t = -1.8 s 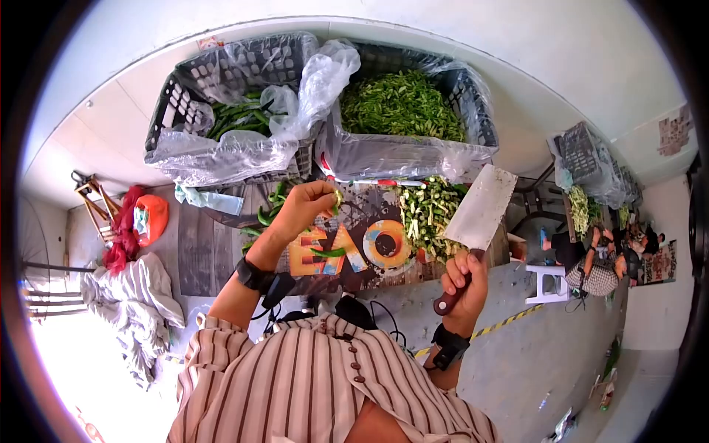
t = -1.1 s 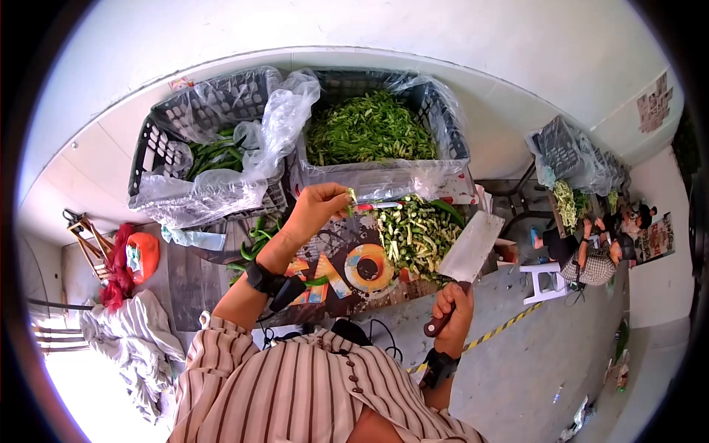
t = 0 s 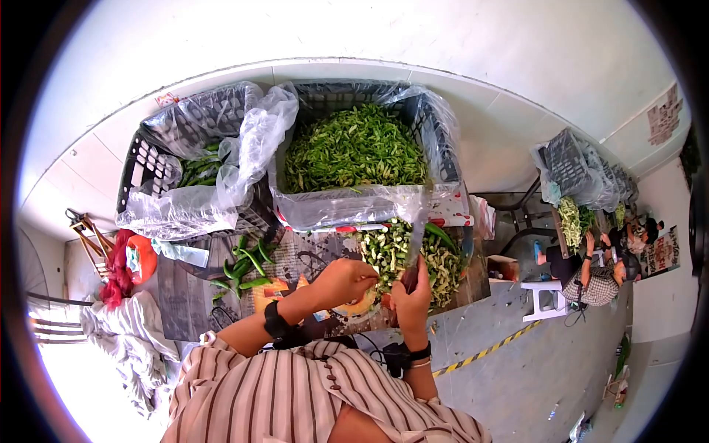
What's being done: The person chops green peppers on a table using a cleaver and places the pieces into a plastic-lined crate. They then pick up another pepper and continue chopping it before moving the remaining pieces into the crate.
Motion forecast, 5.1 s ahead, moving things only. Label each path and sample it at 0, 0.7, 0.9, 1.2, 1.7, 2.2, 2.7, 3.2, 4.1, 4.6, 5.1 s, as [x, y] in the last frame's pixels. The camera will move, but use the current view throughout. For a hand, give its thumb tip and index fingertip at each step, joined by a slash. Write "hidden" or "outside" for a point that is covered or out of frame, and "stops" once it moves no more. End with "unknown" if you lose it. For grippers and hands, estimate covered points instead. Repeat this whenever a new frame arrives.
cleaver with dark wooden handle: [417, 236] [469, 263] [471, 260] [493, 252] [386, 285] [326, 299] [329, 299] [308, 306] [304, 300] [310, 296] [302, 302]
left hand: [373, 281]/[375, 275] [346, 212]/[357, 193] [309, 251]/[317, 237] [259, 274]/[265, 259] [258, 301]/[263, 289] [293, 307]/[300, 299] [297, 316]/[304, 309] stops
right hand: [395, 281]/[415, 253] [448, 288]/[459, 275] [448, 289]/[449, 288] [471, 283]/[465, 292] [381, 310]/[382, 316] [328, 329]/[334, 324] [326, 325]/[329, 316] [317, 332]/[318, 322] [320, 329]/[320, 320] [317, 321]/[317, 313] [319, 331]/[320, 327]

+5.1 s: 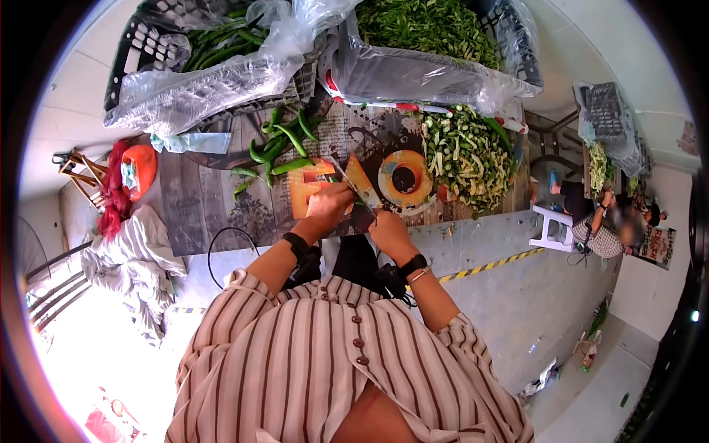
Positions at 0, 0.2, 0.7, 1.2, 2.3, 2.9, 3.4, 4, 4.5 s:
right hand: [373, 224]/[372, 219] [372, 220]/[372, 215] [365, 212]/[367, 209] [369, 223]/[369, 217] [361, 212]/[364, 208] [374, 220]/[374, 216] [362, 207]/[366, 205] [373, 221]/[375, 217] [365, 209]/[369, 208]

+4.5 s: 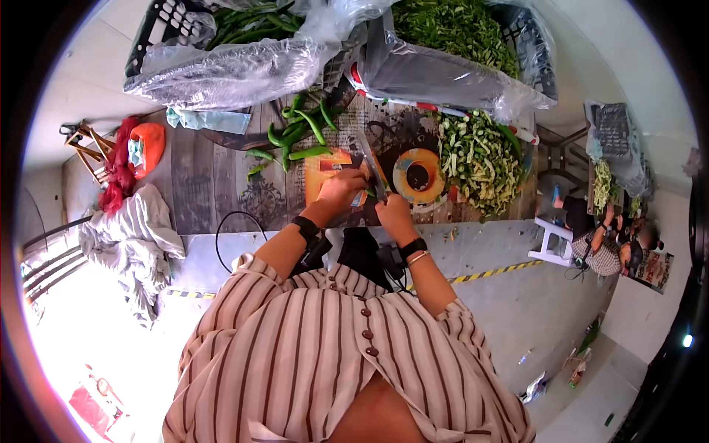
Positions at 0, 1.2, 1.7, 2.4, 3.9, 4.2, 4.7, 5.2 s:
cleaver with dark wooden handle: [373, 169] [365, 169] [364, 177] [362, 173] [362, 163] [360, 172] [370, 162] [402, 198]
left hand: [361, 188]/[365, 187] [356, 181]/[357, 179] [355, 182]/[356, 180] [353, 183]/[355, 181] [350, 184]/[354, 180] [349, 186]/[352, 181] [350, 185]/[353, 182] [355, 185]/[370, 168]
right hand: [378, 202]/[382, 202] [370, 201]/[376, 202] [376, 212]/[381, 213] [373, 209]/[379, 211] [362, 196]/[371, 202] [364, 204]/[371, 216] [367, 199]/[373, 213] [392, 226]/[395, 238]

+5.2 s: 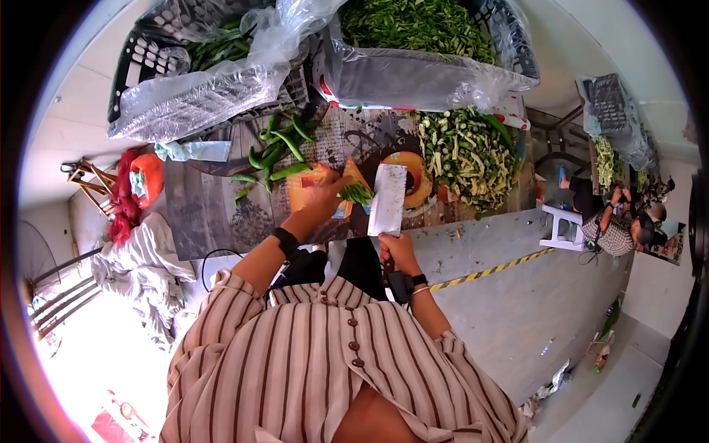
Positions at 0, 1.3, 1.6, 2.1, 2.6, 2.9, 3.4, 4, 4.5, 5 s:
cleaver with dark wooden handle: [388, 205] [461, 170] [418, 183] [395, 196] [361, 185] [356, 186] [353, 176] [353, 199] [377, 184] [356, 176]
light green chili pepper: [290, 171] [290, 171] [290, 171] [324, 180] [338, 188] [341, 188] [341, 187] [317, 184] [335, 185] [339, 199]
left hand: [339, 197]/[351, 179] [268, 207]/[271, 189] [276, 176]/[275, 157] [322, 188]/[323, 176] [337, 193]/[332, 181] [344, 195]/[338, 184] [343, 196]/[337, 186] [319, 182]/[311, 172] [334, 182]/[324, 175] [334, 197]/[325, 193]
right hand: [380, 234]/[385, 246] [449, 205]/[450, 223] [412, 221]/[414, 237] [393, 233]/[395, 248] [365, 217]/[371, 215] [359, 205]/[364, 204] [352, 195]/[358, 197] [363, 230]/[366, 231] [373, 215]/[374, 224] [357, 210]/[360, 212]

